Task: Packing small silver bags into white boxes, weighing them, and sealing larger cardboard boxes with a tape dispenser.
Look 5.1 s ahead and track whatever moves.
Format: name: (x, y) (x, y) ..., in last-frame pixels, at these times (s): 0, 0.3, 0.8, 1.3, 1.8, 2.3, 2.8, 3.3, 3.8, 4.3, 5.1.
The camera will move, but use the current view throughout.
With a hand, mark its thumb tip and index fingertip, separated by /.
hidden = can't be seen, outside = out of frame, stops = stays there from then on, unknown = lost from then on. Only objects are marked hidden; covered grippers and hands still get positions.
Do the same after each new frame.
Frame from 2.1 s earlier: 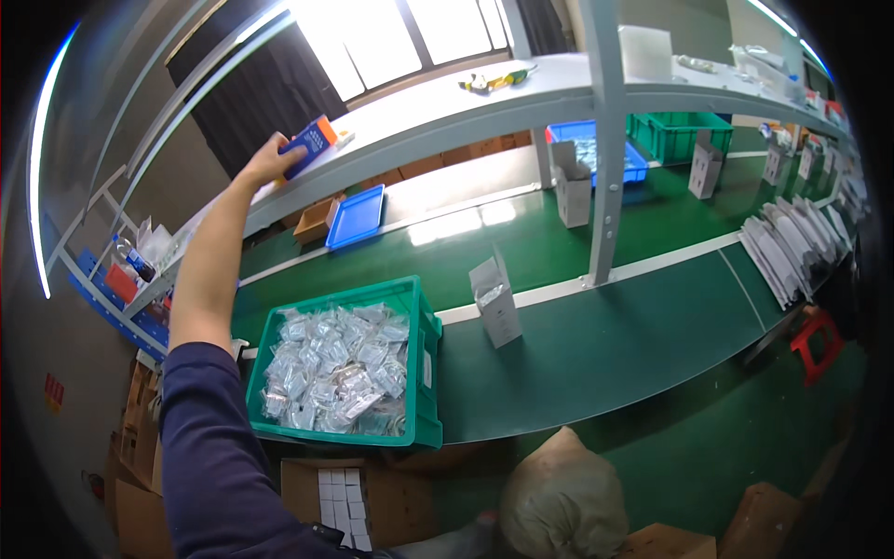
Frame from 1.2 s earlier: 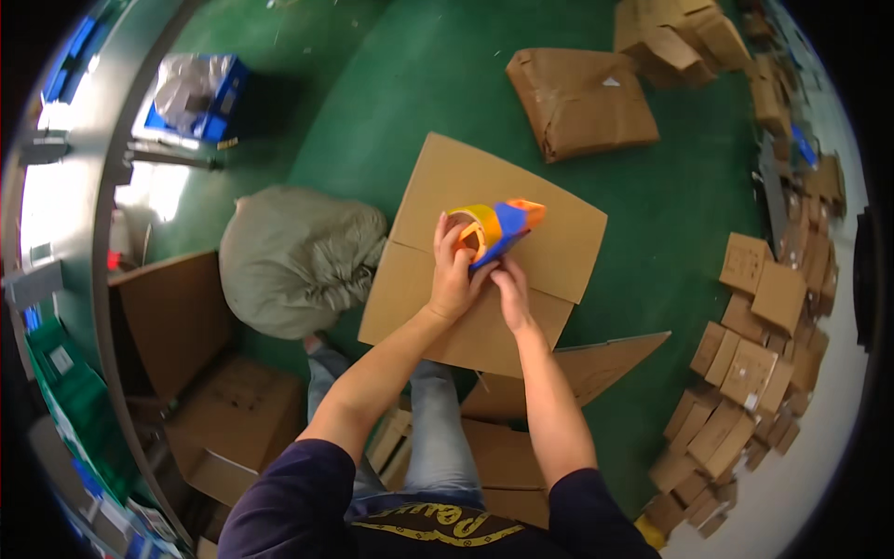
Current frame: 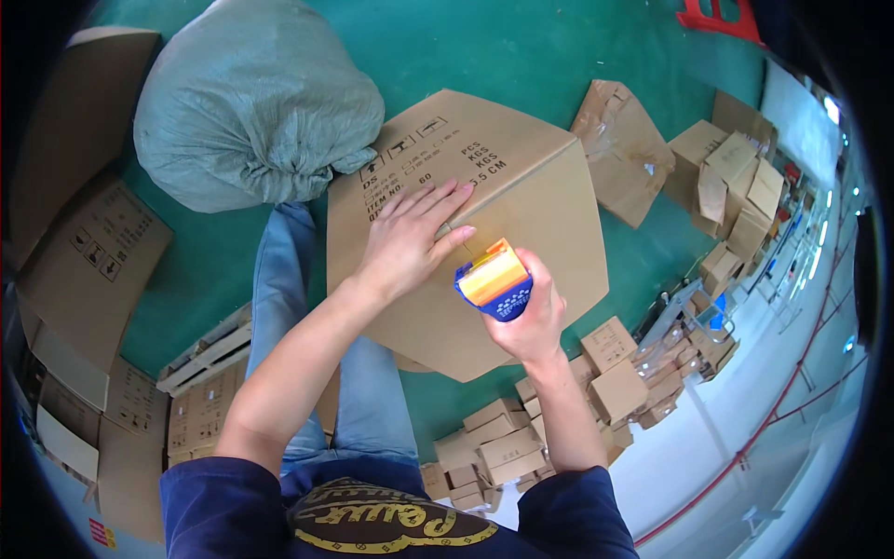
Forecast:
blue and orange tape dispenser: (494, 281) (503, 283) (496, 289) (491, 286) (503, 306) (505, 295) (490, 272) (485, 268) (533, 327) (542, 335) (557, 330)
large printed cardboard box: (468, 231) (469, 231) (469, 231) (469, 231) (469, 231) (469, 231) (496, 242) (500, 253) (515, 276) (546, 279) (554, 284)
left hand: (464, 232)/(462, 190) (469, 256)/(474, 263) (488, 261)/(481, 255) (478, 265)/(465, 258) (421, 199)/(410, 198) (428, 184)/(410, 192) (503, 170)/(477, 145) (493, 169)/(468, 139) (486, 196)/(519, 176) (570, 286)/(595, 272) (567, 283)/(588, 268)
right hand: (484, 295)/(520, 250) (482, 294)/(520, 251) (478, 302)/(524, 258) (483, 293)/(517, 252) (503, 324)/(530, 277) (510, 315)/(533, 270) (503, 310)/(518, 262) (500, 302)/(515, 257) (545, 349)/(558, 314) (546, 351)/(561, 328) (561, 342)/(573, 322)

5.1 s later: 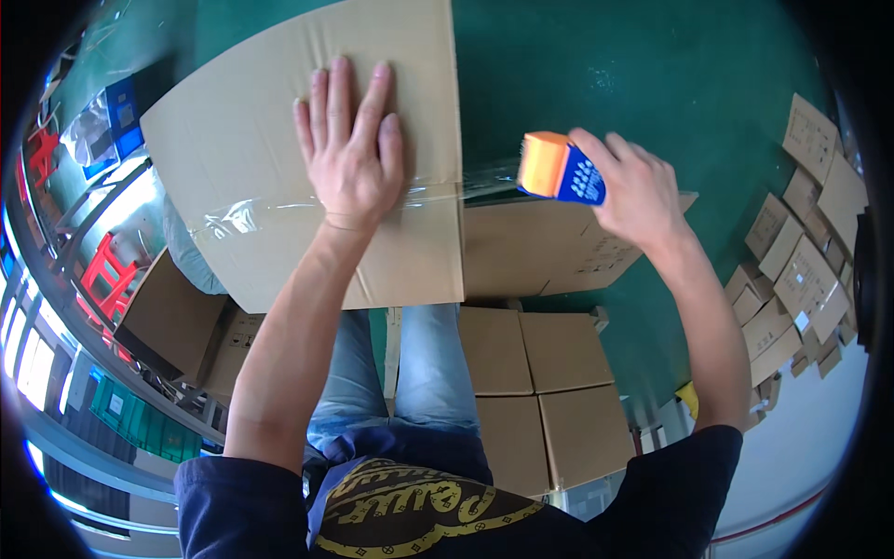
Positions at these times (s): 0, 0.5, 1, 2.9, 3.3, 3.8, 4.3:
blue and orange tape dispenser: (562, 169) (480, 152) (461, 128) (416, 332) (413, 319) (430, 297) (441, 290)
large printed cardboard box: (321, 168) (383, 149) (397, 164) (303, 145) stops
left hand: (391, 121)/(384, 72) (441, 127)/(367, 73) (443, 206)/(455, 175) (348, 401)/(359, 342) (385, 344)/(389, 324) (402, 302)/(398, 289) (396, 291)/(391, 277)
right hand: (604, 182)/(578, 135) (526, 149)/(492, 116) (484, 136)/(465, 120) (416, 328)/(470, 344) (413, 320)/(469, 300) (423, 303)/(477, 285) (447, 297)/(481, 290)

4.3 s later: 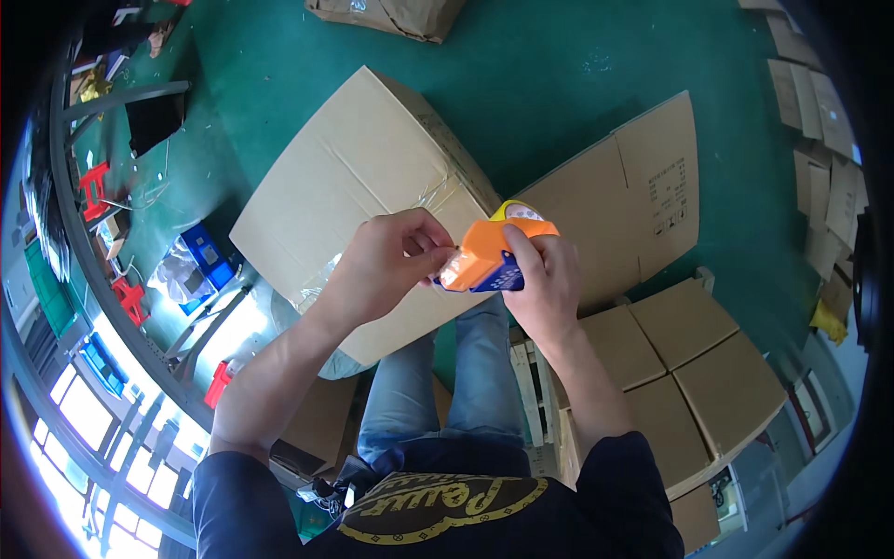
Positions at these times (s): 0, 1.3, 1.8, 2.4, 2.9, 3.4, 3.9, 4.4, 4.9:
blue and orange tape dispenser: (493, 252) (546, 273) (537, 300) (473, 276) (598, 243) (437, 234) (400, 207) (252, 324) (271, 323)
large printed cardboard box: (365, 207) (390, 212) (397, 208) (381, 191) (372, 194) (381, 204) (336, 214) stops
left hand: (449, 252)/(445, 248) (423, 99)/(407, 91) (520, 249)/(517, 229) (477, 217)/(478, 206) (514, 233)/(517, 222) (377, 67)/(372, 55) (246, 143)/(280, 139) (238, 364)/(247, 333) (285, 345)/(279, 329)
right hand: (510, 265)/(511, 227) (539, 303)/(564, 259) (529, 325)/(544, 286) (490, 306)/(494, 269) (576, 251)/(614, 244) (436, 245)/(459, 215) (410, 222)/(404, 166) (256, 297)/(223, 321) (256, 296)/(248, 324)

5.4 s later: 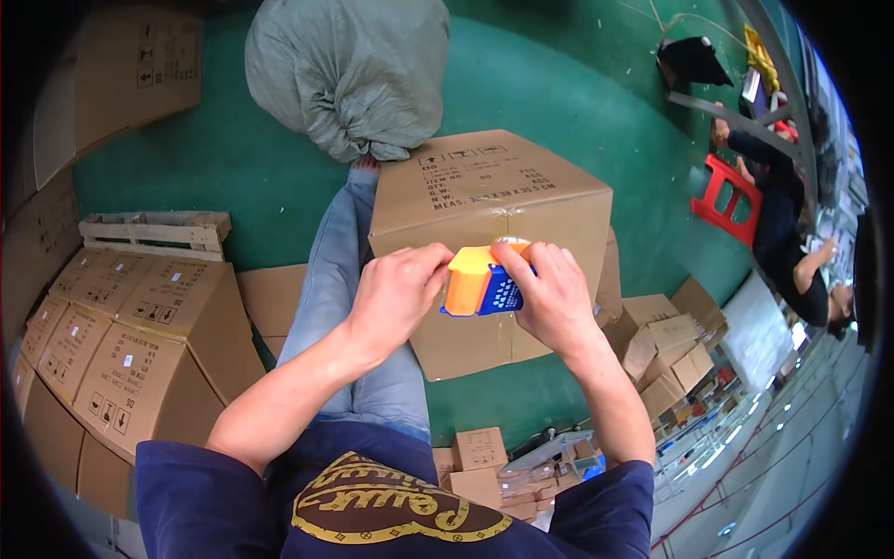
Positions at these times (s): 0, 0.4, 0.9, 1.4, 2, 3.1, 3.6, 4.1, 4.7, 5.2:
blue and orange tape dispenser: (483, 279) (606, 207) (596, 201) (634, 188) (617, 204) (653, 234) (618, 273) (622, 277) (629, 276) (633, 278)
large printed cardboard box: (489, 245) (489, 245) (489, 245) (498, 242) (502, 241) (514, 273) (514, 283) (502, 290) (502, 291) (478, 276)
left hand: (443, 271)/(443, 261) (357, 242)/(355, 244) (361, 217)/(350, 188) (482, 250)/(476, 193) (479, 252)/(470, 196) (511, 286)/(513, 238) (583, 251)/(570, 213) (600, 265)/(577, 241) (488, 256)/(502, 209) (357, 220)/(372, 211)
right hand: (526, 286)/(502, 251) (639, 218)/(619, 182) (638, 207)/(602, 172) (650, 213)/(636, 167) (630, 195)/(616, 179) (654, 260)/(651, 248) (608, 278)/(632, 283) (614, 284)/(641, 292) (616, 278)/(639, 290) (615, 274)/(637, 294)

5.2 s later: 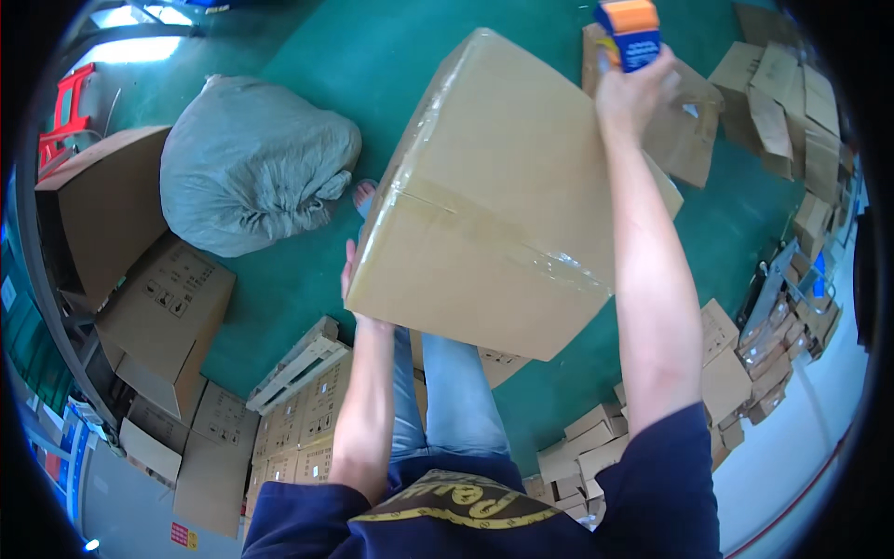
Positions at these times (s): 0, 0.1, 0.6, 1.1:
blue and orange tape dispenser: (629, 35) (584, 23) (750, 227) hidden
large printed cardboard box: (496, 203) (469, 199) (523, 167) (504, 167)
left hand: (339, 268)/(357, 244) (320, 271)/(331, 262) (405, 298)/(390, 264) (271, 216)/(309, 189)
right hand: (608, 53)/(657, 48) (583, 45)/(627, 37) (744, 238)/(718, 222) (657, 148)/(634, 136)

